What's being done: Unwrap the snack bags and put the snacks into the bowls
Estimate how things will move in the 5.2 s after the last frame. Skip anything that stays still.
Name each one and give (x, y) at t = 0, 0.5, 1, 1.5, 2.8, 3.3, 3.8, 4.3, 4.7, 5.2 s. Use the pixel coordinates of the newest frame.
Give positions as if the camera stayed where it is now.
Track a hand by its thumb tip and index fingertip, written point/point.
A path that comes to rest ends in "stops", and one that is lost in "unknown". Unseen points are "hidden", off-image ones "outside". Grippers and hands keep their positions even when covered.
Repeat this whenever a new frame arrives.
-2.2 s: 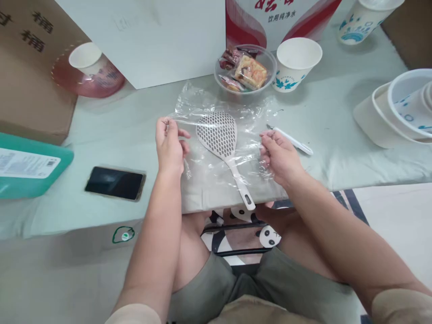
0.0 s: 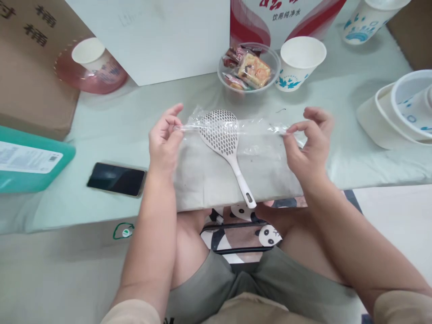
clear plastic wrapper: (233, 133) (232, 145) (239, 136) (233, 133) (226, 144) (225, 151) (216, 151) (218, 153) (231, 141) (225, 148)
left hand: (186, 123)/(180, 129) (187, 112)/(178, 121) (198, 122)/(198, 132) (197, 125)/(190, 126) (182, 135)/(181, 128) (182, 126)/(183, 137) (185, 133)/(167, 115) (193, 125)/(175, 109) (192, 132)/(185, 128) (189, 131)/(179, 133)
right hand: (282, 133)/(285, 137) (275, 134)/(277, 129) (275, 129)/(280, 135) (268, 138)/(267, 139) (262, 149)/(261, 147) (284, 143)/(261, 161) (254, 173)/(249, 164) (249, 180)/(245, 174) (267, 143)/(273, 140) (260, 156)/(259, 160)

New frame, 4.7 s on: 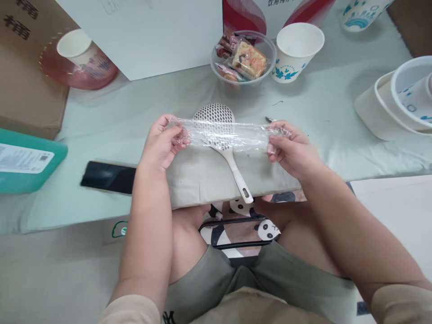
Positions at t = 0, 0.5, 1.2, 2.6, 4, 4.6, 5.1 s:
clear plastic wrapper: (226, 135) (219, 143) (242, 185) (241, 155) (244, 160) (252, 150) (249, 161)
left hand: (186, 127)/(178, 123) (182, 126)/(172, 128) (232, 144)/(230, 119) (225, 159)/(244, 143) (234, 137)/(250, 134) (246, 170)/(252, 127) (254, 164)/(266, 141)
right hand: (262, 136)/(269, 133) (256, 150)/(254, 154) (222, 175)/(222, 177) (245, 184)/(230, 196) (246, 186)/(234, 188) (254, 167)/(236, 145) (247, 177)/(243, 184)

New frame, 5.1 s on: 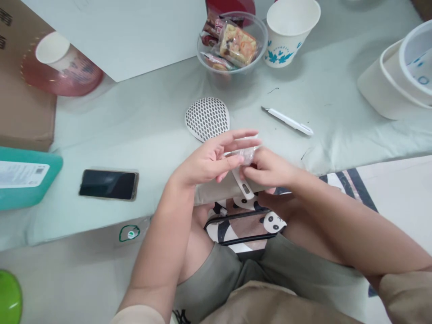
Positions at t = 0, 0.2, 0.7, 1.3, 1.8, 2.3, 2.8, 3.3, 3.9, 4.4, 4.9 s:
clear plastic wrapper: (246, 157) (246, 156) (244, 154) (233, 141) (235, 140) (236, 124) outside hidden hidden hidden hidden
left hand: (250, 160)/(262, 133) (248, 167)/(259, 143) (243, 165)/(253, 147) (237, 154)/(240, 137) (248, 149)/(238, 151) (247, 131)/(237, 133) (294, 2)/outside (231, 72)/(225, 89) (181, 139)/(184, 137) (112, 136)/(117, 130) (95, 138)/(102, 130)
right hand: (245, 173)/(242, 180) (247, 173)/(245, 181) (246, 171)/(243, 182) (243, 156)/(235, 149) (233, 143)/(237, 142) (242, 120)/(240, 125) (266, 99)/(261, 105) (250, 101)/(246, 107) (218, 147)/(219, 142) (137, 139)/(137, 136) (92, 97)/(73, 79)

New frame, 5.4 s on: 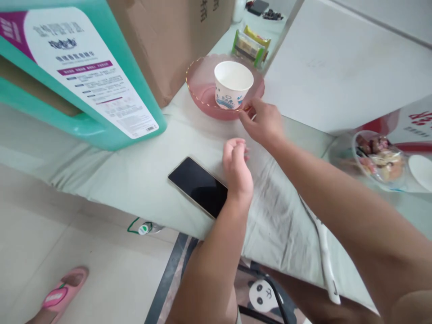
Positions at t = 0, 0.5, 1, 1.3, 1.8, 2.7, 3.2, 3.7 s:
pink scalloped bowl: (224, 89) (277, 147) (273, 146) (271, 144) (285, 138) outside outside outside
white paper bowl with blue print: (233, 85) (286, 143) (283, 141) (292, 139) (324, 133) outside outside outside
left hand: (242, 146)/(248, 147) (241, 150)/(225, 139) (254, 157)/(244, 138) (247, 156)/(240, 137) (257, 159)/(250, 135) outside outside outside
right hand: (242, 112)/(244, 111) (292, 184)/(291, 180) (309, 152)/(303, 145) (311, 154)/(302, 157) (353, 146)/(341, 154) outside outside outside

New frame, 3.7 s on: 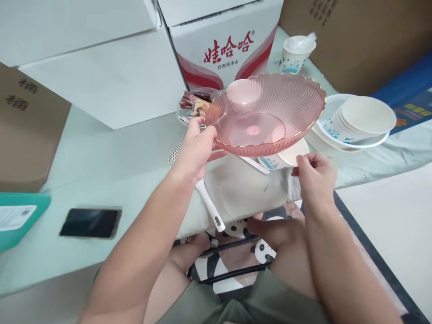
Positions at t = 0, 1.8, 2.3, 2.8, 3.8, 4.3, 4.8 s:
pink scalloped bowl: (265, 115) (268, 130) stops
white paper bowl with blue print: (285, 155) (326, 165) stops
white paper bowl with blue leaf print: (244, 95) (244, 95) (244, 87) (280, 71) (313, 65) (295, 52) (266, 37)
clear plastic bowl of snacks: (198, 106) (198, 106) (206, 101) (244, 79) (280, 73) (277, 73) (296, 67)
left hand: (220, 133)/(214, 120) (177, 118)/(178, 123) (183, 93)/(191, 101) (227, 67)/(230, 82) (262, 75)/(261, 73) (260, 88)/(262, 87) (287, 70)/(286, 70)
right hand: (297, 158)/(299, 163) (280, 120)/(277, 115) (261, 64)/(265, 80) (299, 59)/(297, 73) (326, 71)/(334, 67) (306, 61)/(309, 62) (321, 55)/(320, 56)

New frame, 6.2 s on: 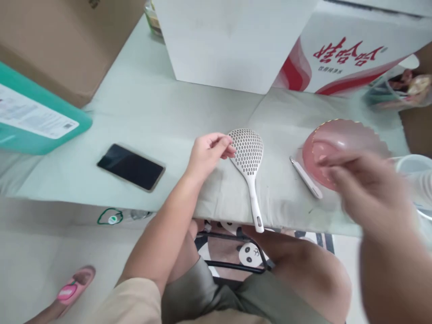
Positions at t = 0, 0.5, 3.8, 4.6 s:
white slotted spoon: (249, 171) (242, 169) (146, 51) (191, 126)
yellow-green snack bag: (153, 20) (153, 20) (128, 55) (147, 115)
left hand: (231, 138)/(231, 146) (208, 141)/(209, 155) (116, 123)/(130, 121) (121, 117)/(132, 125)
right hand: (307, 174)/(303, 172) (250, 207)/(250, 195) (150, 71)/(143, 59) (207, 178)/(208, 149)

